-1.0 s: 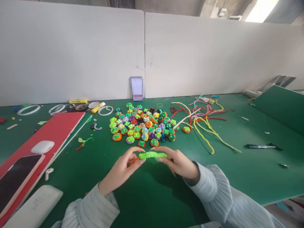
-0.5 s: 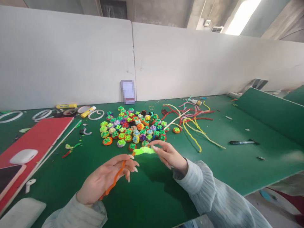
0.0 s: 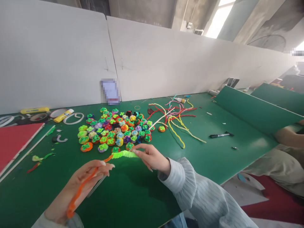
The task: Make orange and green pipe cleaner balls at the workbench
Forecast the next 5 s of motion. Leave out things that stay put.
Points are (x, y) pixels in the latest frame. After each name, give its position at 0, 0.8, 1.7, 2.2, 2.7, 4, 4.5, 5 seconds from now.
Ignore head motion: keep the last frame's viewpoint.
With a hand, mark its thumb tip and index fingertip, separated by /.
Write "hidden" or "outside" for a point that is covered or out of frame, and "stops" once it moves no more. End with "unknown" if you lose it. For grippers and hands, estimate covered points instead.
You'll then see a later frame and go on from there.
orange pipe cleaner with lime green coil: (122, 154) (118, 167) (121, 163) (110, 173) (119, 187) (116, 187) (120, 186) (118, 183)
left hand: (97, 174)/(99, 162) (104, 168)/(110, 159) (111, 179)/(116, 157) (100, 159)/(104, 160) (121, 176)/(125, 178) (129, 183)/(124, 195) (123, 175)/(126, 180) (119, 168)/(120, 176)
right hand: (134, 151)/(130, 153) (127, 161)/(129, 171) (130, 155)/(131, 165) (126, 164)/(119, 167) (122, 176)/(114, 173) (129, 162)/(125, 159) (125, 169)/(124, 173) (124, 175)/(132, 177)

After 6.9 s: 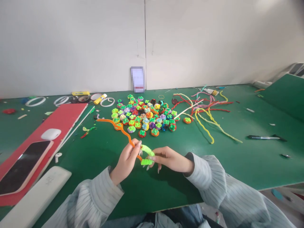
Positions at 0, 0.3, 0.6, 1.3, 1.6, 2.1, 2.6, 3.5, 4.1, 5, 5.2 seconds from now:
orange pipe cleaner with lime green coil: (147, 158) (147, 160) (148, 162) (149, 145) (149, 142) (149, 145) (150, 146) (156, 141) (160, 141) (150, 142) (148, 143)
right hand: (151, 159)/(149, 165) (152, 158)/(147, 166) (153, 156)/(145, 164) (146, 155)/(145, 152) (149, 151)/(145, 148) (151, 154)/(148, 157) (153, 158)/(145, 155) (157, 143)/(152, 149) (163, 143)/(160, 150) (157, 141)/(158, 149) (156, 143)/(155, 147)

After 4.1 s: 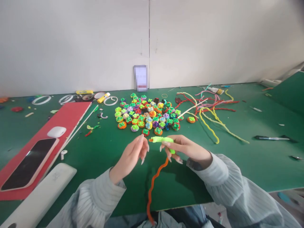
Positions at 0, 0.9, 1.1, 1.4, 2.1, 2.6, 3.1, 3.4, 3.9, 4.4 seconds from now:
orange pipe cleaner with lime green coil: (165, 141) (154, 141) (152, 142) (153, 142) (153, 143) (150, 149) (152, 147) (153, 147) (147, 145) (147, 150)
left hand: (138, 135)/(144, 147) (138, 136)/(139, 145) (138, 136)/(137, 146) (137, 136)/(136, 145) (137, 136)/(136, 146) (137, 135)/(138, 140) (142, 139)/(141, 147) (143, 139)/(142, 148) (137, 135)/(136, 143) (141, 137)/(139, 144)
right hand: (168, 142)/(165, 149) (162, 140)/(162, 148) (160, 142)/(160, 147) (158, 148)/(158, 144) (156, 151)/(153, 143) (152, 157)/(147, 147) (148, 155)/(146, 145) (153, 149)/(148, 149) (153, 153)/(146, 151) (151, 162)/(149, 165)

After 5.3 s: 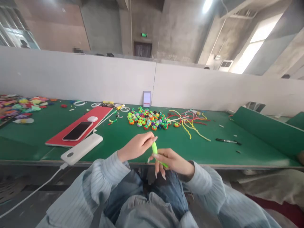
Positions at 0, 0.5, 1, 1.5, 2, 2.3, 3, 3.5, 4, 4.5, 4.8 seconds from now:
orange pipe cleaner with lime green coil: (155, 151) (163, 160) (164, 167) (162, 167) (154, 156) (150, 154) (152, 169) (154, 172) (151, 149) (155, 144) (156, 142)
left hand: (156, 138)/(152, 145) (159, 143)/(155, 150) (160, 149)/(166, 150) (161, 150)/(166, 150) (148, 142)/(152, 142) (145, 138)/(149, 143) (158, 152)/(162, 167) (164, 163)/(163, 172) (155, 141)/(157, 148) (159, 141)/(160, 146) (160, 142)/(160, 147)
right hand: (155, 154)/(149, 160) (160, 147)/(154, 155) (161, 151)/(159, 162) (161, 151)/(159, 164) (158, 160)/(150, 158) (159, 167)/(153, 171) (161, 152)/(157, 150) (157, 150)/(155, 149) (157, 137)/(155, 138) (151, 130)/(151, 137) (150, 126)/(151, 134)

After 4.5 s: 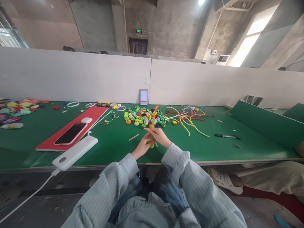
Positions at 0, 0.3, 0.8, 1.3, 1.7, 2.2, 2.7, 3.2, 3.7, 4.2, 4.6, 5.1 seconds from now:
orange pipe cleaner with lime green coil: (152, 144) (153, 141) (153, 142) (153, 141) (155, 146) (154, 144) (159, 147) (167, 162) (159, 150) (160, 149) (158, 149) (156, 151)
left hand: (156, 140)/(158, 146) (157, 141)/(158, 146) (156, 141)/(158, 145) (157, 142)/(158, 146) (158, 142)/(161, 147) (153, 138)/(157, 137) (159, 140)/(160, 134) (171, 155)/(178, 161) (159, 143)/(162, 135) (159, 143)/(165, 139) (154, 140)/(162, 138) (154, 143)/(150, 155)
right hand: (147, 129)/(148, 136) (147, 125)/(148, 133) (146, 124)/(150, 132) (148, 127)/(145, 127) (145, 124)/(146, 128) (158, 144)/(152, 144) (161, 143)/(154, 151) (160, 152)/(165, 162) (161, 150)/(157, 148) (160, 147)/(155, 147) (160, 152)/(155, 145) (161, 154)/(155, 146)

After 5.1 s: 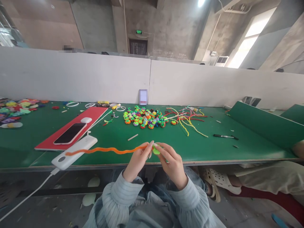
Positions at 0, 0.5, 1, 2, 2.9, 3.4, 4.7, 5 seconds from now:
orange pipe cleaner with lime green coil: (155, 151) (158, 152) (159, 153) (161, 159) (159, 155) (158, 159) (159, 159) (156, 162)
left hand: (153, 143)/(149, 155) (154, 146)/(154, 155) (156, 150)/(155, 156) (158, 154)/(157, 160) (156, 149)/(155, 156) (158, 151)/(155, 159) (146, 148)/(144, 163) (149, 149)/(146, 163)
right hand: (160, 154)/(154, 146) (161, 155)/(155, 145) (161, 154)/(156, 154) (158, 149)/(159, 162) (162, 146)/(160, 165) (160, 149)/(161, 168) (157, 155)/(153, 162) (156, 151)/(153, 162)

